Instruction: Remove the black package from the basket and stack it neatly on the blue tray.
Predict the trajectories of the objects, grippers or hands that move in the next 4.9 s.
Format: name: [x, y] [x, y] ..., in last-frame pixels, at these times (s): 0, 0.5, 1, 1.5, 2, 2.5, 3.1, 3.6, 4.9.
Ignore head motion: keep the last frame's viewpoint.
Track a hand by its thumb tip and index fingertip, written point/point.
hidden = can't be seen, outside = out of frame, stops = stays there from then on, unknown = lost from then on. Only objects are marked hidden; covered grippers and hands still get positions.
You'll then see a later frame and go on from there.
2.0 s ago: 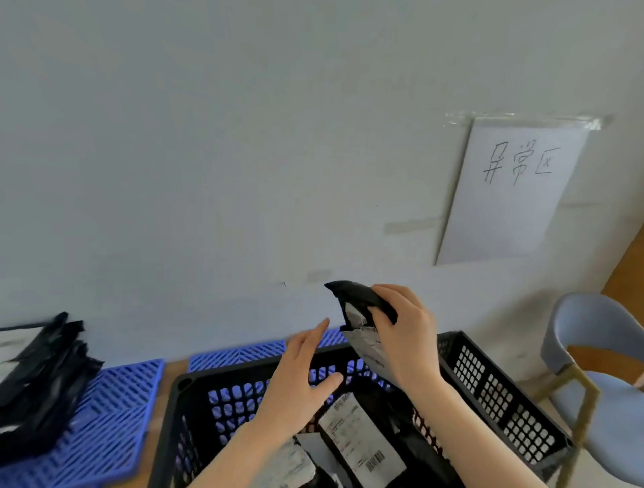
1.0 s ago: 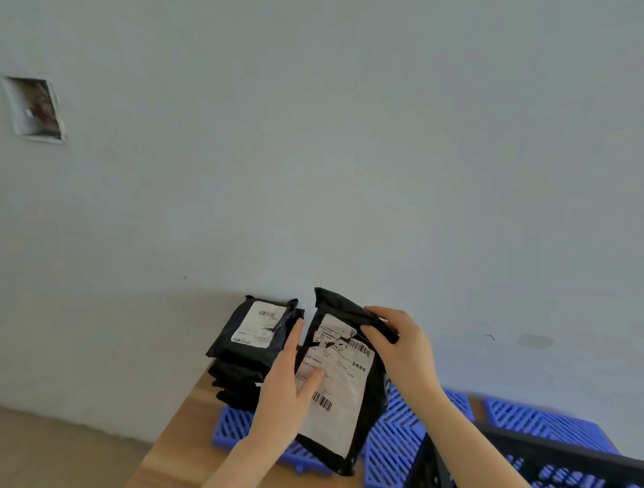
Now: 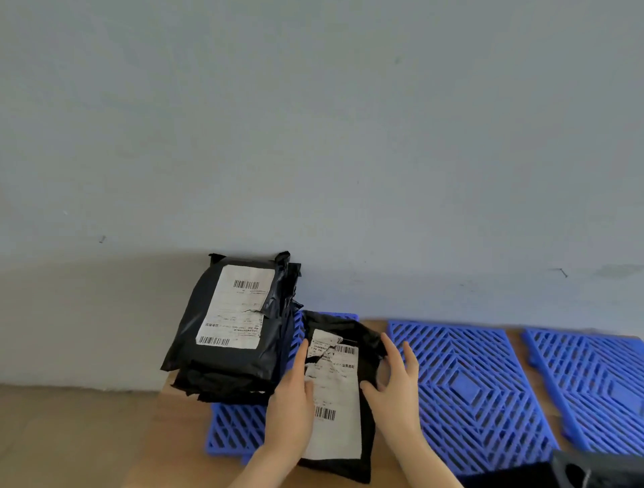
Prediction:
black package with torn label: [339, 394] [333, 391] [334, 378] [328, 352] [326, 344] [320, 338] stops
left hand: [310, 380]/[303, 336] [339, 393]/[323, 346] [340, 485]/[341, 413] [326, 452]/[325, 383] [327, 413]/[327, 361] [363, 398]/[362, 363] outside outside outside
right hand: [365, 382]/[379, 335] [346, 383]/[352, 343] [349, 432]/[352, 390] [344, 415]/[341, 374] [348, 401]/[341, 358] [388, 382]/[383, 353] outside outside outside

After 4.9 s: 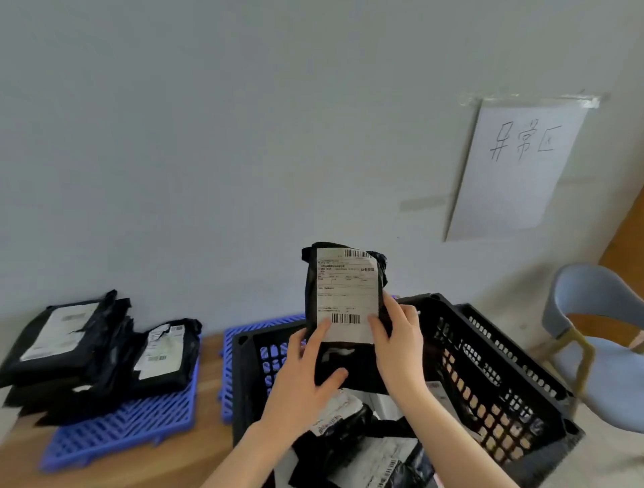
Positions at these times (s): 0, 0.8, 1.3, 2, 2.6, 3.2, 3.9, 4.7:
small black package with white label: [345, 312] [173, 311] [169, 352] [169, 353] [164, 352] [156, 349] stops
long black package with overhanging label: [441, 400] [441, 400] [441, 400] [441, 400] [441, 400] [441, 400] [441, 400] [427, 368]
left hand: [348, 369]/[330, 318] [159, 349]/[144, 311] [146, 374]/[140, 346] [151, 374]/[152, 355] [152, 413]/[149, 376] [154, 358]/[151, 338] [335, 346]/[332, 319] [415, 371]/[414, 338]
right hand: [374, 314]/[379, 285] [162, 347]/[157, 300] [157, 377]/[157, 338] [162, 386]/[165, 356] [153, 406]/[158, 368] [165, 334]/[169, 316] [356, 337]/[357, 313] [431, 372]/[429, 331]

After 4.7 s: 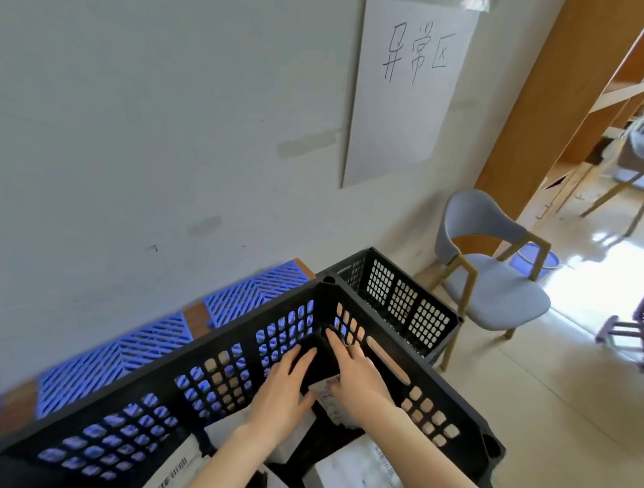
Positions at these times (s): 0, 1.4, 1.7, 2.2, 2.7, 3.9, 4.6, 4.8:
long black package with overhanging label: [327, 387] outside outside outside outside outside outside outside
left hand: [316, 384]/[312, 339] outside outside outside outside outside outside outside
right hand: [335, 377]/[329, 325] outside outside outside outside outside outside outside

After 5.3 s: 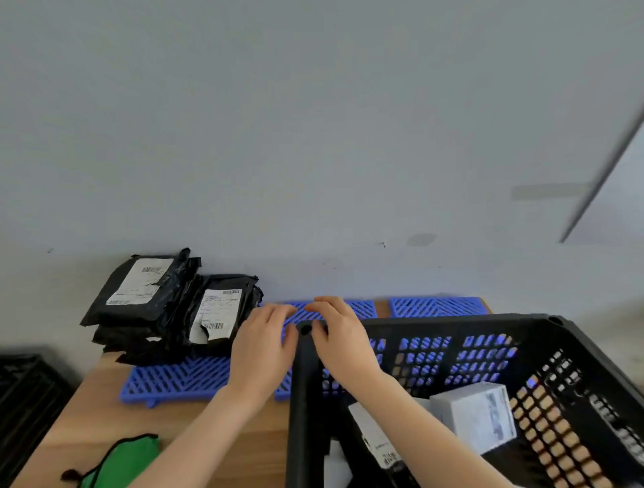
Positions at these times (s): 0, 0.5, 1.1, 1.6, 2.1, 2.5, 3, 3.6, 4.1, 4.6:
black package with two-barcode label: [375, 441] [388, 441] [386, 421] [436, 380] [413, 302] [276, 279] [224, 315] [228, 306] [223, 303] [212, 293]
left hand: [290, 328]/[293, 313] [403, 436]/[372, 394] [436, 451]/[385, 403] [497, 427]/[444, 366] [447, 362]/[415, 305] [274, 309]/[256, 280] [205, 330]/[199, 309] [204, 314]/[202, 295] [201, 322]/[204, 317] [206, 324]/[204, 305]
right hand: [317, 317]/[308, 303] [414, 404]/[410, 379] [431, 418]/[425, 397] [507, 398]/[500, 371] [470, 332]/[474, 300] [284, 298]/[286, 274] [211, 328]/[222, 301] [213, 316]/[223, 292] [213, 328]/[220, 305] [224, 320]/[223, 298]

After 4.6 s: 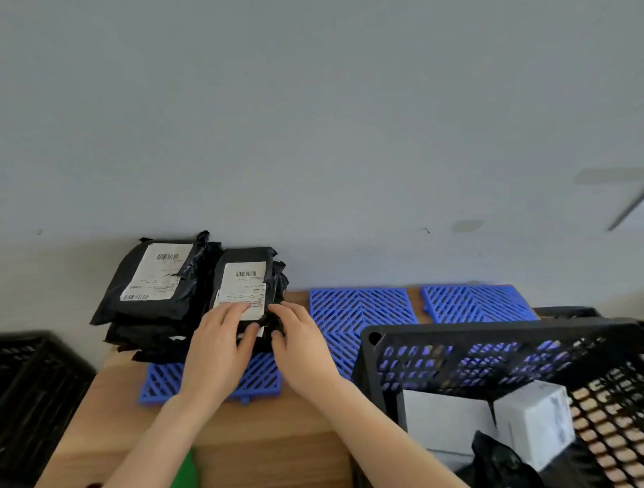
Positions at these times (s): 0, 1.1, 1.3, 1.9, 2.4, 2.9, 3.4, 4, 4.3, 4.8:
crumpled black package with white label: outside outside outside outside outside outside [245, 392] [224, 291] [227, 280] [232, 264]
left hand: [252, 330]/[247, 307] [515, 475]/[474, 423] outside/[486, 487] outside outside outside/[406, 484] [232, 436]/[214, 386] [216, 325]/[212, 297] [215, 305]/[219, 284] [222, 282]/[225, 262]
right hand: [277, 327]/[271, 299] [535, 437]/[510, 411] [562, 485]/[529, 453] outside outside outside/[478, 443] [293, 415]/[283, 366] [247, 329]/[250, 293] [241, 312]/[249, 283] [242, 290]/[251, 265]

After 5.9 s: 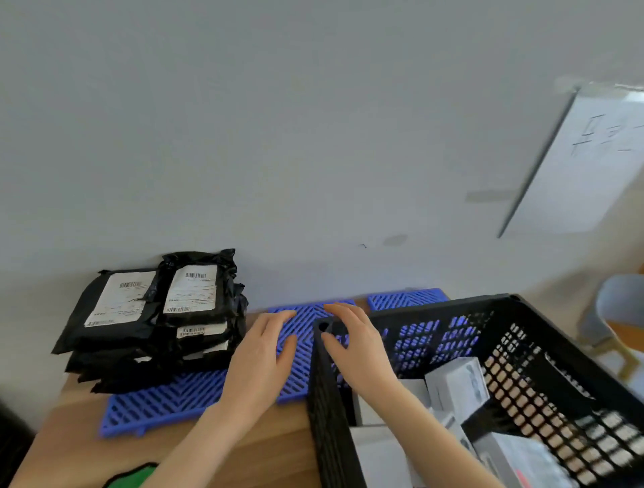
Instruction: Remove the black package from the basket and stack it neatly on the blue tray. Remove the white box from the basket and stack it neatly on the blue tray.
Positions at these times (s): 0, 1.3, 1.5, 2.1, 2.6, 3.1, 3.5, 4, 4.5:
white box with red patch: [458, 388] [454, 396] [455, 396] [453, 370] [435, 355] [397, 315] [368, 292] [316, 272] [303, 312]
left hand: [293, 336]/[294, 310] [464, 389]/[441, 365] [468, 391]/[446, 367] [484, 381]/[458, 346] [471, 414]/[440, 361] [414, 386]/[425, 329] [390, 334]/[370, 290] [323, 293]/[310, 268] [301, 321]/[295, 302]
right hand: [323, 330]/[324, 302] [469, 395]/[461, 358] [468, 400]/[457, 362] [481, 368]/[467, 345] [462, 381]/[455, 347] [431, 349]/[438, 298] [404, 317]/[412, 277] [341, 279]/[335, 255] [320, 314]/[309, 291]

